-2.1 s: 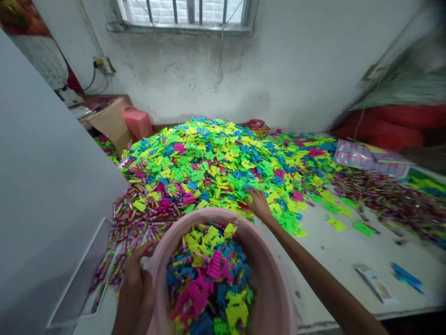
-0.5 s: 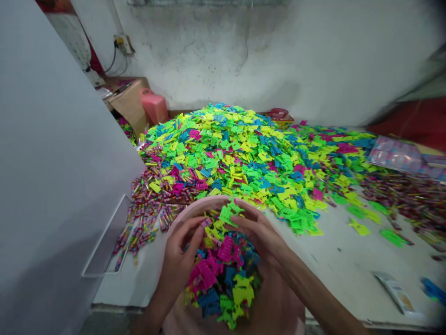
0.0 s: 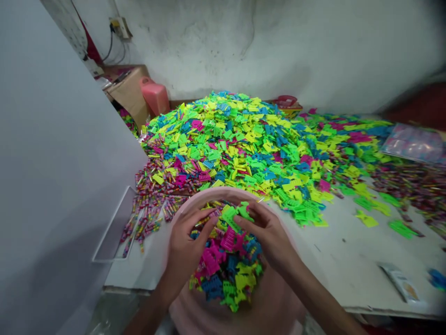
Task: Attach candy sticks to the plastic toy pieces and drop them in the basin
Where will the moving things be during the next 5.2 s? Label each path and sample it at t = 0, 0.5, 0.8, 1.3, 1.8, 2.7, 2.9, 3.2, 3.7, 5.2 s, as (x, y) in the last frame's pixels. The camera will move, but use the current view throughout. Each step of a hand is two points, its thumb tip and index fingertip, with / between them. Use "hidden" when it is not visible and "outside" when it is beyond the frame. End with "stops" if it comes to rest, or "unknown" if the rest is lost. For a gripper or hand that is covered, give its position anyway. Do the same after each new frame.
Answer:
green plastic toy piece: (233, 216) (233, 216) (233, 217) (232, 218) (230, 220) (228, 218) (227, 222) (226, 228) (229, 225) (232, 259)
pink wrapped candy stick: (209, 216) (210, 216) (208, 218) (209, 218) (208, 219) (212, 213) hidden hidden hidden (218, 246)
left hand: (215, 218)/(217, 211) (215, 217)/(220, 216) (212, 217)/(219, 222) (213, 219)/(218, 214) (209, 218)/(215, 219) (217, 221)/(216, 208) (231, 236)/(214, 206) (227, 238)/(214, 215) (230, 238)/(218, 229) (174, 190)/(171, 187)
right hand: (234, 218)/(243, 214) (234, 219)/(247, 221) (232, 218)/(246, 222) (232, 218)/(246, 223) (232, 219)/(246, 225) (228, 218)/(243, 225) (228, 222)/(235, 219) (224, 227)/(235, 225) (231, 224)/(238, 222) (253, 180)/(255, 177)

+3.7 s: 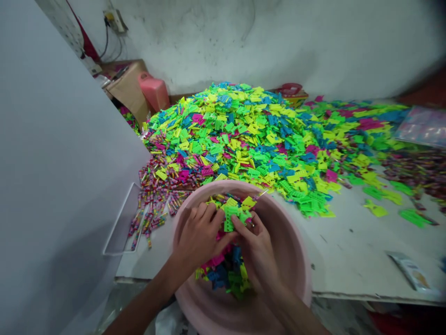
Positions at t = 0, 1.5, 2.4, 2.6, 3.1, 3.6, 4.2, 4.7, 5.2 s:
green plastic toy piece: (233, 218) (236, 250) stops
green plastic toy piece: hidden hidden (266, 173) (253, 186) (241, 202) (242, 207) (244, 210) (247, 218) (259, 216)
pink wrapped candy stick: hidden hidden (176, 179) (183, 172) (218, 192) (218, 198) (220, 203) (222, 214) (236, 216)
left hand: (233, 230)/(222, 222) (177, 185)/(174, 183) (181, 174)/(182, 180) (192, 172)/(190, 170) (223, 191)/(222, 189) (223, 195)/(223, 201) (224, 202)/(226, 204) (225, 215)/(228, 216) (236, 216)/(237, 219)
right hand: (234, 217)/(241, 215) (256, 173)/(258, 170) (265, 173)/(276, 183) (251, 185)/(256, 191) (237, 200)/(239, 200) (237, 205)/(243, 206) (240, 208)/(245, 209) (241, 209)/(243, 210) (256, 195)/(244, 208)

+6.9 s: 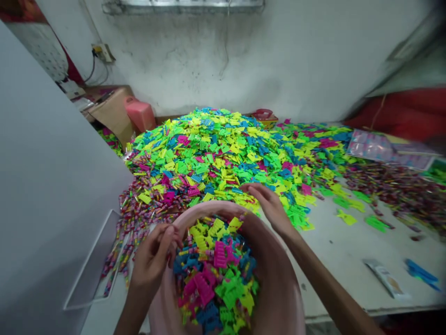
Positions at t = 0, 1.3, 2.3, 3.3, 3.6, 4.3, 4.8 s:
blue plastic toy piece: hidden (243, 209) (237, 242) (241, 247) (236, 262) (222, 230) (222, 230)
pink wrapped candy stick: (174, 239) (196, 229) (209, 238) (220, 246) (215, 255) hidden hidden
left hand: (175, 228)/(179, 231) (209, 226)/(208, 225) (218, 240)/(216, 231) (226, 252)/(222, 241) (227, 259)/(224, 262) (181, 210)/(188, 212) (180, 219)/(180, 233)
right hand: (248, 192)/(237, 185) (240, 206)/(241, 204) (236, 243)/(226, 227) (241, 255)/(232, 243) (233, 266)/(231, 265) (212, 253)/(209, 260) (233, 180)/(231, 180)

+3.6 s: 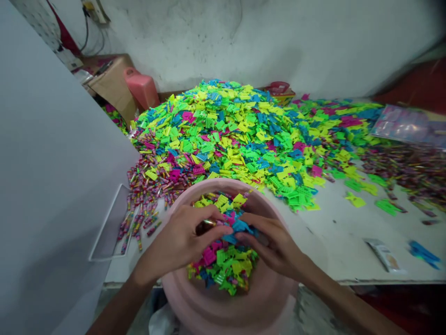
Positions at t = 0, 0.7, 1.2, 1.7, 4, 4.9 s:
blue plastic toy piece: (240, 228) (225, 201) stops
pink wrapped candy stick: hidden hidden (179, 193) (188, 191) (222, 205) (226, 206)
left hand: (231, 226)/(227, 229) (186, 180)/(193, 184) (186, 190)/(186, 204) (193, 193)/(196, 192) (231, 207)/(227, 201) (227, 211)/(225, 213)
right hand: (236, 233)/(234, 232) (216, 222)/(214, 228) (240, 157)/(238, 158) (248, 146)/(248, 151) (236, 207)/(237, 206) (241, 216)/(234, 205)

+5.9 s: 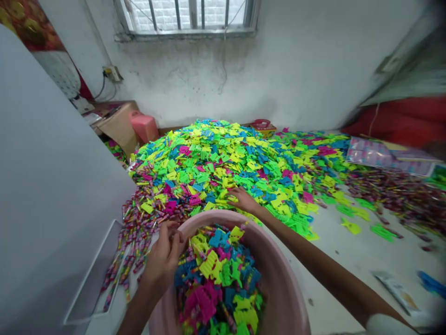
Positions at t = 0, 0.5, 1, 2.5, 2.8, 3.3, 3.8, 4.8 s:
yellow plastic toy piece: hidden hidden (235, 234) (237, 252) (239, 260) (232, 266) (224, 261) (224, 261)
pink wrapped candy stick: (176, 233) (176, 233) (207, 236) (227, 254) (226, 258) (213, 260) hidden hidden
left hand: (180, 232)/(179, 227) (184, 230)/(182, 231) (212, 233)/(205, 236) (221, 271)/(230, 252) (222, 270)/(229, 256) (222, 269)/(225, 250) (154, 263)/(161, 257) (158, 234)/(153, 232)
right hand: (225, 196)/(226, 194) (237, 179)/(233, 182) (234, 226)/(225, 223) (237, 259)/(236, 258) (243, 267)/(238, 266) (232, 258)/(230, 262) (248, 204)/(249, 200) (257, 201)/(256, 196)

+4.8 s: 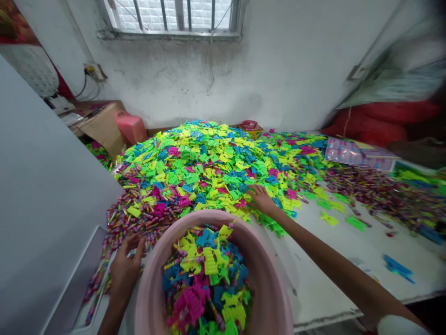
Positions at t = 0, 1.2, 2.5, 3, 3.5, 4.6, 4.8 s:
yellow plastic toy piece: hidden (231, 237) (186, 259) (186, 259) hidden hidden hidden
magenta plastic toy piece: hidden (238, 212) (245, 205) (242, 210) hidden (232, 243) (232, 244)
pink wrapped candy stick: hidden hidden hidden (139, 231) (191, 235) (218, 244) (214, 249)
left hand: (144, 239)/(140, 238) (204, 248)/(208, 240) unknown
right hand: (244, 201)/(244, 196) (217, 246)/(219, 239) (243, 205)/(245, 205) (240, 208)/(237, 207) unknown

